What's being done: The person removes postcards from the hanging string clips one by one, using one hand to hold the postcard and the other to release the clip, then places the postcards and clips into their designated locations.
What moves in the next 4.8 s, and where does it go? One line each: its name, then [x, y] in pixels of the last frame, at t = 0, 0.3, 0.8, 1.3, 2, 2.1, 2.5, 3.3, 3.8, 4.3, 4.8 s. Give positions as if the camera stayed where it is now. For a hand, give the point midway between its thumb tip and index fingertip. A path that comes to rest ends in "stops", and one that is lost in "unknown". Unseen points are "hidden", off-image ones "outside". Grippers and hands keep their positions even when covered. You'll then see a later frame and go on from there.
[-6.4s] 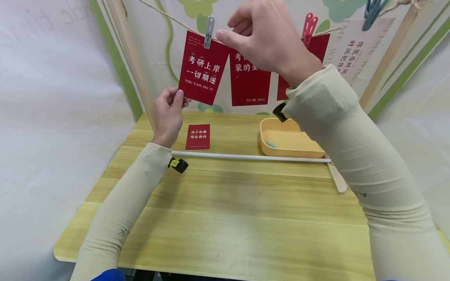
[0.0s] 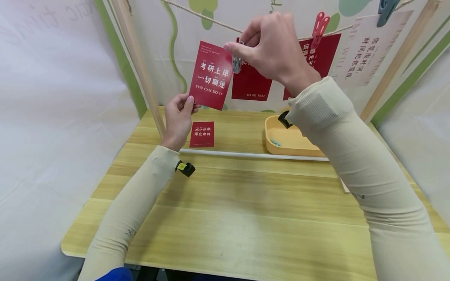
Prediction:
red "YOU CAN DO IT" postcard: [212, 76] [212, 77] [212, 79] [213, 82] [214, 85] [214, 85] [215, 87] [216, 93] [219, 96] [221, 100] [223, 105]
grey clothes clip: [237, 62] [241, 70] [249, 82] [256, 92] [261, 102] [262, 102] [265, 108] [271, 116] [276, 121] [280, 126] [284, 129]
left hand: [193, 94] [193, 95] [193, 97] [196, 99] [198, 102] [198, 103] [200, 104] [202, 109] [205, 112] [208, 114] [210, 119]
right hand: [234, 41] [238, 51] [247, 67] [254, 80] [260, 91] [261, 92] [265, 99] [269, 108] [275, 113] [278, 117] [283, 122]

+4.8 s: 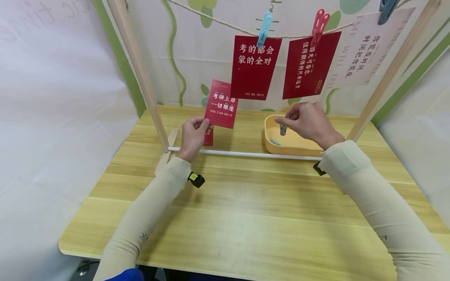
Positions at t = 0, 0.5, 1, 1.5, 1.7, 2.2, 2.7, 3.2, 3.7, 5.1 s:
red "YOU CAN DO IT" postcard: [221, 104] [223, 108] [226, 113] [228, 117] [228, 118] [229, 121] [230, 126] [229, 128] [230, 130] [241, 135]
grey clothes clip: [283, 129] [285, 131] [286, 132] [286, 134] [286, 135] [286, 136] [286, 139] [284, 141] [283, 144] hidden
left hand: [209, 118] [210, 122] [213, 125] [215, 129] [216, 130] [219, 132] [221, 135] [223, 135] [225, 135] [228, 122]
right hand: [282, 121] [285, 124] [284, 126] [285, 127] [284, 128] [285, 131] [284, 134] [283, 137] [285, 135] [273, 120]

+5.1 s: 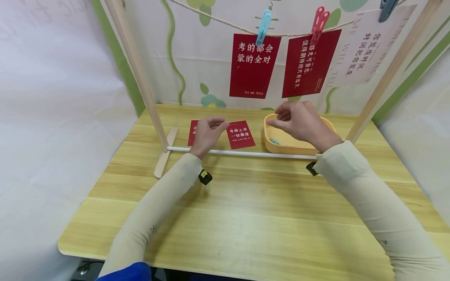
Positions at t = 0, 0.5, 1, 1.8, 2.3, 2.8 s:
left hand: [227, 121] [229, 113] [231, 108] [232, 96] [232, 93] [229, 91]
right hand: [273, 120] [273, 112] [274, 104] [277, 92] [279, 85] [279, 67]

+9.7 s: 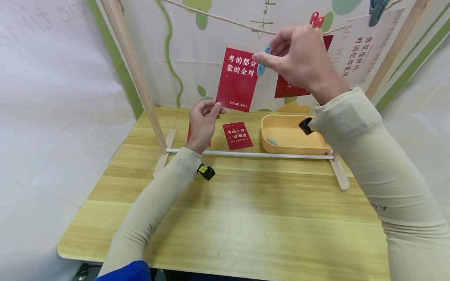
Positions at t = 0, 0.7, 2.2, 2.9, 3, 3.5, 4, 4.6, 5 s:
red "TO BE NO.1" postcard: [238, 80] [238, 82] [234, 91] [226, 96] [226, 97] [225, 103] [224, 109] [219, 122] [216, 129]
light blue clothes clip: [264, 62] [268, 81] [278, 113] [281, 124] [281, 124] [284, 124] [285, 126] [285, 129] [284, 131]
left hand: [220, 102] [219, 103] [216, 109] [209, 114] [208, 115] [204, 118] [201, 121] [194, 129] [191, 132]
right hand: [263, 51] [267, 73] [276, 109] [280, 121] [280, 122] [283, 120] [283, 123] [283, 128] [282, 130]

